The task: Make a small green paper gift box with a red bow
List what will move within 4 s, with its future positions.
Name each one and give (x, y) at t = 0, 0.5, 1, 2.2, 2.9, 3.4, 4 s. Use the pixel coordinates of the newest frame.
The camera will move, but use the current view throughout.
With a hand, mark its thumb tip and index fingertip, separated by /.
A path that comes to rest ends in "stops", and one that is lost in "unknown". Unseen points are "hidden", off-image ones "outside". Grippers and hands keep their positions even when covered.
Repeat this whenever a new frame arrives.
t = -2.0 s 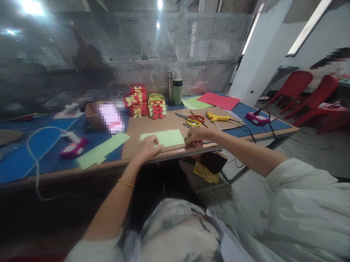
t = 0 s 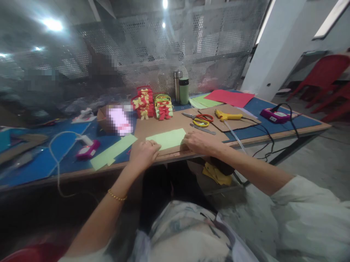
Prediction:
left hand: (157, 152)/(159, 152) (168, 149)/(168, 149) (170, 145)/(170, 150) (162, 147)/(162, 150) (159, 146)/(159, 151) (160, 146)/(159, 149) (164, 148)/(169, 148)

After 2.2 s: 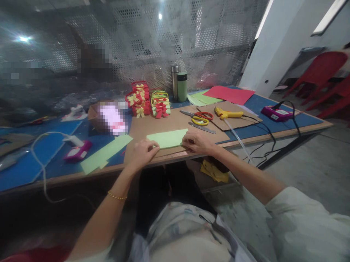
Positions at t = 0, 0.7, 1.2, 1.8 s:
left hand: (158, 147)/(159, 150) (156, 147)/(155, 152) (157, 146)/(156, 149) (161, 148)/(166, 148)

